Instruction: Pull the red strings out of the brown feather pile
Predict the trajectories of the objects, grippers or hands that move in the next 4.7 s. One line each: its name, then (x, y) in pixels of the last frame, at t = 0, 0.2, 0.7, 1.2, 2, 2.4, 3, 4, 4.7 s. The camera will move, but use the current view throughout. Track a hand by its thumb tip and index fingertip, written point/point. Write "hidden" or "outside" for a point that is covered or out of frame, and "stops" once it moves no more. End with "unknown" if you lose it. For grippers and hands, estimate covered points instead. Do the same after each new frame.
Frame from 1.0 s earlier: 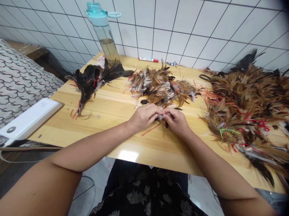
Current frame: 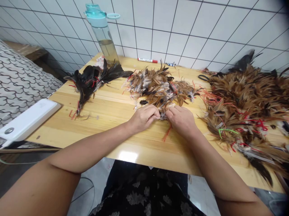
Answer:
small bunch of brown feathers: (163, 112) (162, 113) (161, 114) (161, 112) (161, 111) (161, 111) (162, 109) (159, 105) (159, 106)
left hand: (159, 116)/(158, 118) (159, 118)/(159, 121) (156, 118)/(157, 120) (157, 116)/(156, 117) (156, 115)/(155, 117) (154, 117)/(154, 118) (157, 114)/(154, 114) (160, 116)/(162, 111) (163, 115)/(160, 115)
right hand: (167, 114)/(168, 116) (166, 116)/(166, 118) (162, 121)/(165, 122) (161, 122)/(163, 120) (166, 116)/(166, 118) (166, 116)/(167, 118) (165, 114)/(164, 117) (163, 117)/(161, 118) (162, 116)/(161, 120)

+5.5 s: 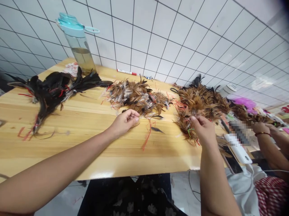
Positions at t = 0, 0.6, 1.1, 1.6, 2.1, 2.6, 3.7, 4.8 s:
small bunch of brown feathers: (195, 110) (203, 123) hidden hidden hidden hidden hidden hidden
long red string: (147, 136) (147, 136) (147, 135) (149, 127) (148, 126) (136, 112) (127, 96) (162, 99)
left hand: (141, 119)/(139, 116) (140, 121)/(139, 118) (146, 136)/(147, 138) (150, 139)/(146, 134) (146, 129)/(144, 132) (119, 99)/(115, 101) (69, 78)/(63, 79) (153, 87)/(152, 92)
right hand: (192, 117)/(190, 122) (201, 129)/(203, 130) (161, 115)/(161, 116) (158, 118)/(155, 118) (147, 129)/(145, 121) (151, 124)/(152, 129) (177, 112)/(178, 111) (174, 112)/(172, 112)

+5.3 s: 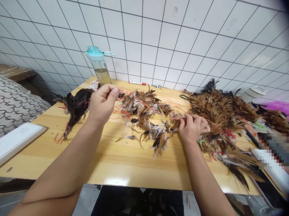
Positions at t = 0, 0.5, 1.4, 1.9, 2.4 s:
long red string: (151, 106) (151, 115) (162, 106) (168, 98) (180, 106)
left hand: (117, 88)/(121, 92) (137, 105)/(139, 108) (127, 100)/(128, 103) (107, 70)/(109, 76) (170, 93)/(171, 100)
right hand: (185, 120)/(186, 116) (162, 127)/(164, 117) (201, 116)/(194, 121) (215, 118)/(208, 123) (181, 120)/(188, 112)

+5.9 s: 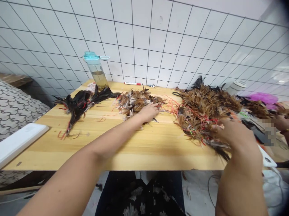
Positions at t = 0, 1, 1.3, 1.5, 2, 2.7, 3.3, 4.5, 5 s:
tuft of brown feathers with a dark feather: hidden hidden hidden hidden (158, 107) (153, 111) (154, 110) (149, 108) (151, 110)
left hand: (156, 114)/(159, 115) (155, 118)/(154, 120) (152, 115)/(153, 115) (154, 116)/(153, 116) (153, 111)/(153, 113) (154, 112)/(154, 116) (154, 113)/(153, 111) (153, 112)/(151, 113) (155, 114)/(152, 115)

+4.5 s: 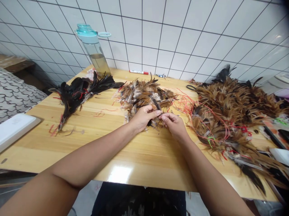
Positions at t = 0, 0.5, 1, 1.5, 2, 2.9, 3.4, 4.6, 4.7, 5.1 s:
tuft of brown feathers with a dark feather: (157, 106) (159, 109) (177, 103) (171, 105) (163, 108) (159, 110) (161, 109) (162, 107) (164, 107) (161, 109)
left hand: (162, 112)/(159, 112) (164, 115)/(160, 115) (155, 121)/(156, 122) (156, 114)/(156, 115) (163, 116)/(158, 115) (163, 115)/(159, 118) (163, 118)/(159, 119) (163, 116)/(158, 115) stops
right hand: (161, 116)/(160, 118) (160, 117)/(160, 120) (175, 108)/(172, 112) (170, 111)/(168, 114) (163, 115)/(161, 117) (165, 116)/(161, 118) (165, 115)/(162, 117) (162, 116)/(163, 121) (162, 116)/(163, 121) (161, 118)/(162, 123)

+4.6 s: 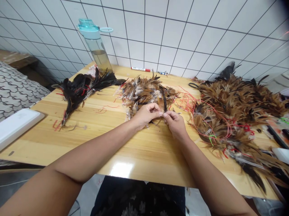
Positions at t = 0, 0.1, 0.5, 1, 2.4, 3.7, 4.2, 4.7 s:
tuft of brown feathers with a dark feather: (164, 104) (166, 104) (163, 106) (158, 102) (183, 100) (168, 105) (168, 105) (178, 101)
left hand: (165, 114)/(159, 113) (165, 113)/(161, 112) (165, 113)/(159, 114) (163, 108)/(158, 110) (163, 114)/(164, 113) (160, 114)/(159, 115) (160, 115)/(162, 115) (163, 119)/(166, 117)
right hand: (163, 114)/(164, 118) (164, 113)/(164, 118) (162, 115)/(163, 120) (161, 115)/(158, 117) (176, 106)/(174, 110) (167, 113)/(166, 117) (168, 113)/(166, 116) (176, 109)/(173, 112)

